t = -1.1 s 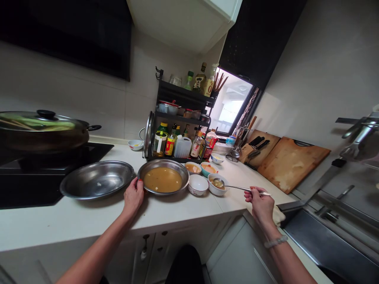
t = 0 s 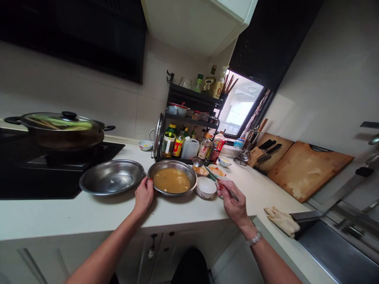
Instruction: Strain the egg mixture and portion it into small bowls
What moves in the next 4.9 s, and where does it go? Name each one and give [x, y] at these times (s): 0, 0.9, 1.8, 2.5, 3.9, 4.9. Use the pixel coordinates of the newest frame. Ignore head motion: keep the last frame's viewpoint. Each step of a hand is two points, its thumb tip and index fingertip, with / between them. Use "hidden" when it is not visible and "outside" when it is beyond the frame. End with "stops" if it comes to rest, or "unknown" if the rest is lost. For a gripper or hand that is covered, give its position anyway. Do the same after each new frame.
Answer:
small metal ladle: [212, 174] [246, 194] [245, 185] [209, 174] [247, 192] [208, 172]
left hand: [150, 179]/[148, 176] [150, 179]/[149, 176] [150, 179]/[154, 184] stops
right hand: [223, 187]/[220, 183] [260, 193]/[261, 196] [258, 184]/[260, 185] [219, 184]/[216, 181] [263, 192]/[264, 194] [218, 180]/[215, 177]

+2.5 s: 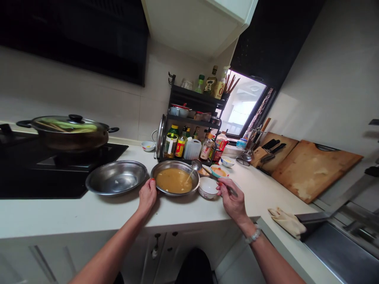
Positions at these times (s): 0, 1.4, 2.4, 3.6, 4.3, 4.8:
small metal ladle: [211, 174] [250, 192] [211, 172] [248, 194] [251, 194] [246, 191]
right hand: [222, 184]/[219, 181] [266, 192]/[268, 194] [220, 180]/[217, 177] [263, 194]/[264, 196] [267, 193]/[269, 196] [260, 189]/[262, 191]

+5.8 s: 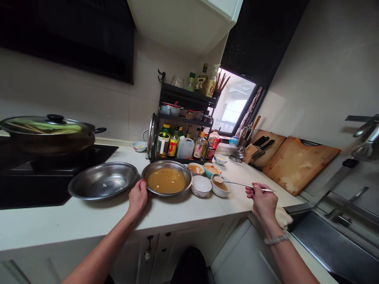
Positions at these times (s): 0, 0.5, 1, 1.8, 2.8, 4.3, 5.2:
small metal ladle: [238, 184] [201, 167] [230, 174] [239, 190] [223, 179] [237, 191] [242, 190]
right hand: [252, 181]/[254, 183] [211, 170]/[209, 169] [238, 180]/[236, 177] [253, 188]/[255, 191] [237, 175]/[238, 177] [247, 190]/[246, 190] [256, 189]/[258, 190]

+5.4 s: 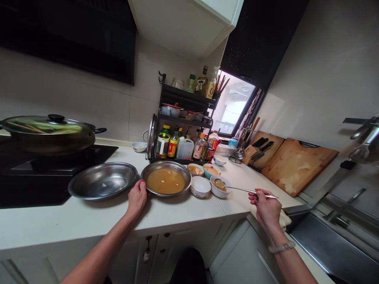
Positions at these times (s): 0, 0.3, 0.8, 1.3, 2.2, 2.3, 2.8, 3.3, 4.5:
small metal ladle: [242, 189] [239, 186] [224, 179] [216, 176] [208, 165] [219, 169] [234, 191] [239, 192] [201, 171]
right hand: [255, 188]/[257, 189] [251, 184]/[253, 186] [238, 175]/[240, 177] [227, 171]/[228, 174] [215, 172]/[213, 169] [227, 173]/[225, 171] [245, 189]/[244, 190] [253, 190]/[255, 191] [211, 169]/[210, 169]

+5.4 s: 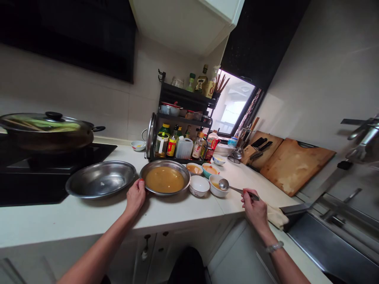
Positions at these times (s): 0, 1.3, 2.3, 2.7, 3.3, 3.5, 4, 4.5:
small metal ladle: [237, 190] [227, 181] [234, 186] [233, 191] [237, 190] [239, 190] [237, 185] [208, 175]
right hand: [244, 192]/[243, 190] [241, 177]/[242, 179] [242, 186]/[241, 185] [242, 190]/[241, 190] [251, 188]/[253, 189] [252, 187]/[254, 189] [249, 181]/[252, 183] [220, 169]/[222, 172]

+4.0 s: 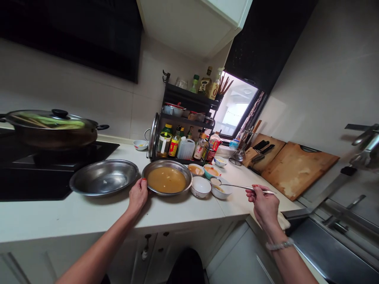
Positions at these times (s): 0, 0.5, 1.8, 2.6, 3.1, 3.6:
small metal ladle: [239, 187] [210, 176] [240, 190] [239, 193] stops
left hand: [145, 179]/[149, 184] [145, 179]/[149, 184] [145, 180]/[149, 185] [145, 179]/[149, 185] [145, 179]/[149, 185] [137, 180]/[138, 176]
right hand: [252, 184]/[254, 185] [223, 171]/[224, 173] [249, 193]/[246, 191] [247, 189]/[247, 191] [247, 189]/[249, 191] [250, 190]/[250, 193]

